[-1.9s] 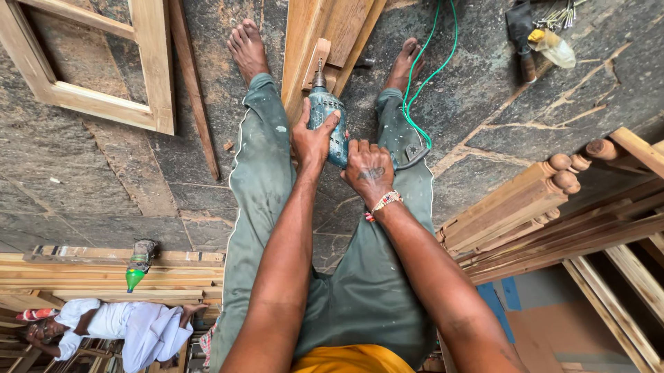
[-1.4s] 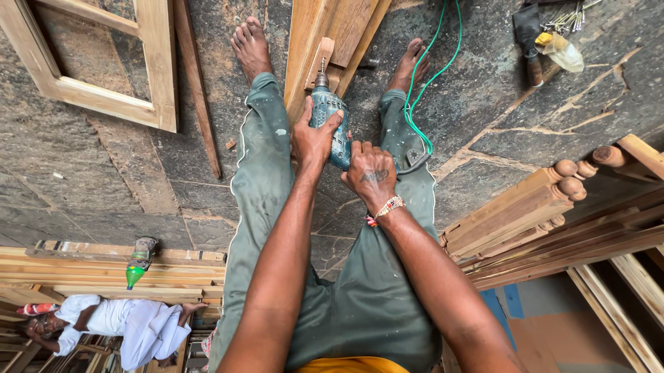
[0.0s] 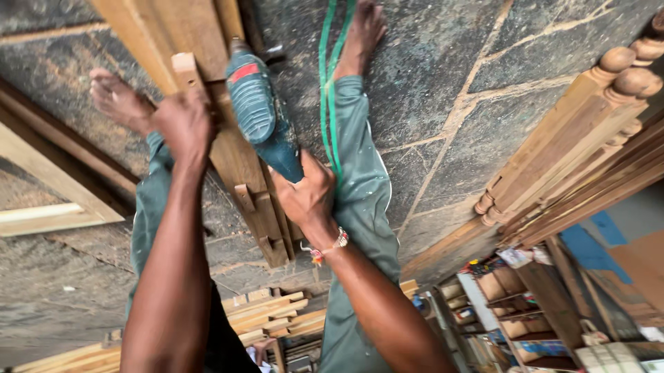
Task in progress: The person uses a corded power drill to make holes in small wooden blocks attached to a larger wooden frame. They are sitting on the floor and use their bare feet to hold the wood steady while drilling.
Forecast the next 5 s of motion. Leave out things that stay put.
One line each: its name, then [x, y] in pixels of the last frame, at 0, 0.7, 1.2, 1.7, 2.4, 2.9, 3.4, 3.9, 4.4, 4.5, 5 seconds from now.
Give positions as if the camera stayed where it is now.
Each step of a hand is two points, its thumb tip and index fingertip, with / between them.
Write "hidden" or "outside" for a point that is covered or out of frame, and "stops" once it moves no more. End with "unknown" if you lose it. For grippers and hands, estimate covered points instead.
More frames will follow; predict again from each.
teal corded power drill: [257, 112] [324, 192] [334, 190] [297, 75] [310, 158] [283, 196] [286, 200] [284, 191] [276, 188] [274, 185] [239, 183]
brass screw: hidden hidden hidden hidden [203, 119] [187, 123] [180, 114] [196, 93] [193, 87] stops
left hand: [192, 84]/[190, 97] outside unknown
right hand: [274, 166]/[285, 161] [260, 156]/[271, 154] [279, 156]/[285, 153] [305, 137]/[311, 133] [328, 213]/[337, 202] [302, 247]/[306, 227] [304, 253]/[311, 232] [297, 241]/[304, 226] [290, 237]/[295, 219] [288, 234]/[291, 214] [268, 228]/[274, 190]

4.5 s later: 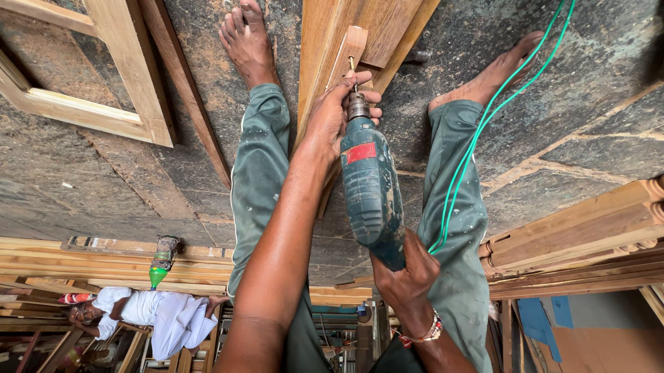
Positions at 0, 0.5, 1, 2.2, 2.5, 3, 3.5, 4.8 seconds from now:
teal corded power drill: [371, 186] [361, 178] [366, 177] [373, 169] [373, 162] [370, 154] [370, 149] [364, 169]
left hand: [348, 76]/[369, 75] [334, 83]/[322, 81] [344, 79]/[329, 53] [384, 156]/[349, 114] [379, 146]/[346, 107] [373, 133]/[343, 100] [376, 126]/[346, 93] [370, 143]/[347, 109]
right hand: [376, 242]/[389, 226] [361, 230]/[393, 201] [360, 229]/[392, 200] [389, 226]/[402, 221] [389, 219]/[401, 201] [391, 206]/[404, 190] [392, 199]/[408, 182] [388, 214]/[396, 181]

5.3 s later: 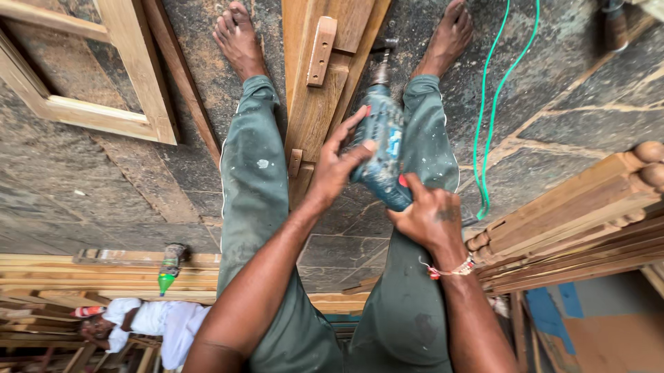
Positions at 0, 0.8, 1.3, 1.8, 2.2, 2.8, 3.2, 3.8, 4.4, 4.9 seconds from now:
teal corded power drill: [380, 143] outside outside outside outside stops
wooden-handled hammer: [384, 45] [384, 45] [384, 45] [384, 45] [384, 45] hidden hidden outside outside outside
long notched wooden plank: [327, 52] [327, 52] [327, 52] [327, 52] [327, 52] [308, 22] [299, 28] [303, 2] outside outside
left hand: [367, 145]/[358, 113] outside unknown
right hand: [389, 208]/[405, 178] [532, 3]/outside [506, 9]/outside [507, 9]/outside [372, 11]/outside outside outside outside unknown

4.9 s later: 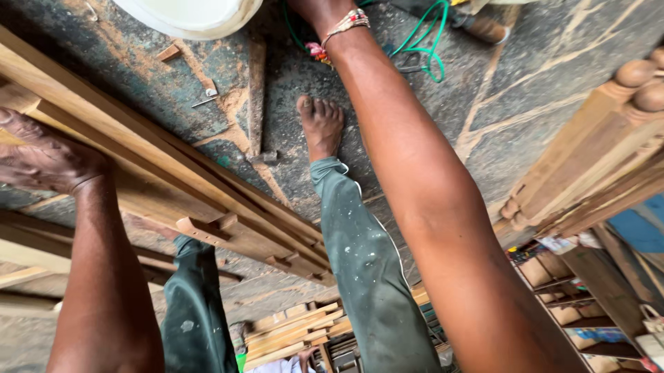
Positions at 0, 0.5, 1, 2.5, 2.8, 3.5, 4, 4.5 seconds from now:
teal corded power drill: [386, 44] [386, 44] [386, 44] [386, 44] [386, 44] [386, 44] [386, 44] outside
brass screw: hidden hidden hidden hidden [155, 191] [143, 208] [172, 204] [162, 194]
long notched wooden plank: [140, 176] [110, 164] stops
left hand: [38, 108]/outside [27, 103]/outside [140, 266]/[104, 252] [178, 205]/[199, 189] [145, 193]/[150, 170] [125, 207]/[126, 194] [151, 202]/[162, 188] [159, 201]/[166, 181]

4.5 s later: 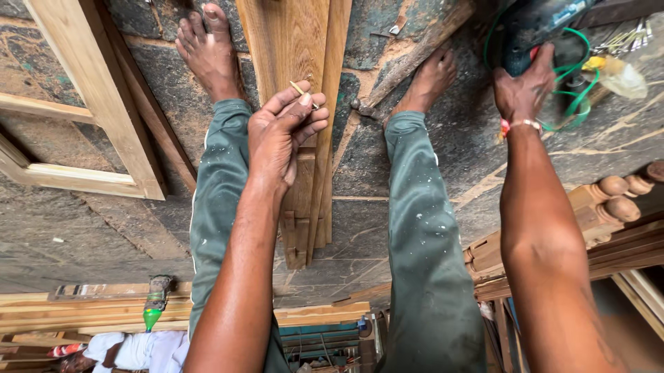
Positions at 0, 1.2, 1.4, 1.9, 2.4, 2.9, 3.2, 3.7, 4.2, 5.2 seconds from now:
teal corded power drill: [539, 23] [373, 274] [370, 275] [345, 253] [391, 163] [383, 28] [390, 23] stops
small wooden block with three holes: outside outside outside outside outside outside outside [300, 58] [346, 118] [350, 123]
brass screw: [303, 94] [329, 86] [325, 73] [324, 58] outside hidden hidden hidden hidden hidden
left hand: [306, 99]/[306, 86] [324, 91]/[332, 85] [324, 80]/[331, 73] [320, 72]/[338, 74] [348, 94]/[357, 79] [312, 97]/[309, 93] outside [312, 87]/[254, 36] [335, 134]/[327, 81] [338, 134]/[342, 71]
right hand: [501, 71]/[534, 50] [418, 348]/[422, 306] [421, 357]/[425, 318] [389, 343]/[401, 291] [420, 225]/[422, 190] [396, 84]/[408, 40] [484, 35]/[557, 2] [529, 18]/outside [459, 146]/[452, 55] [387, 187]/[373, 143]

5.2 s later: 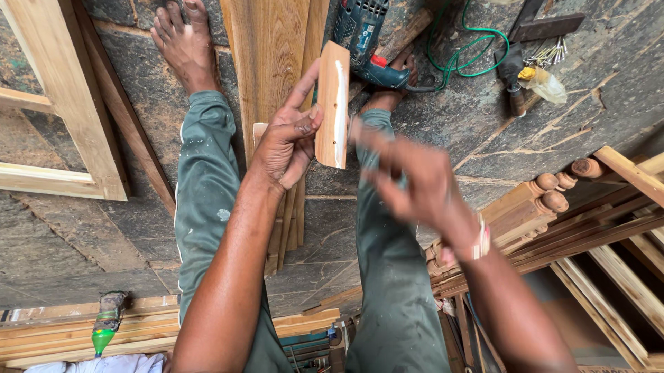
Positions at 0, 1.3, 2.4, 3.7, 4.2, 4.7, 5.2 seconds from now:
small wooden block with three holes: [333, 106] [329, 105] [329, 107] [185, 51] [214, 37] hidden hidden
left hand: [320, 119]/[320, 66] [313, 120]/[324, 63] [317, 120]/[328, 66] [224, 72]/[175, 63] [254, 65]/[206, 46] [263, 3]/outside [253, 10]/[240, 3]
right hand: [365, 168]/[355, 123] [373, 77]/[355, 22] [376, 103]/[349, 59] [293, 24]/outside outside [352, 92]/[395, 35] [370, 92]/[388, 41]

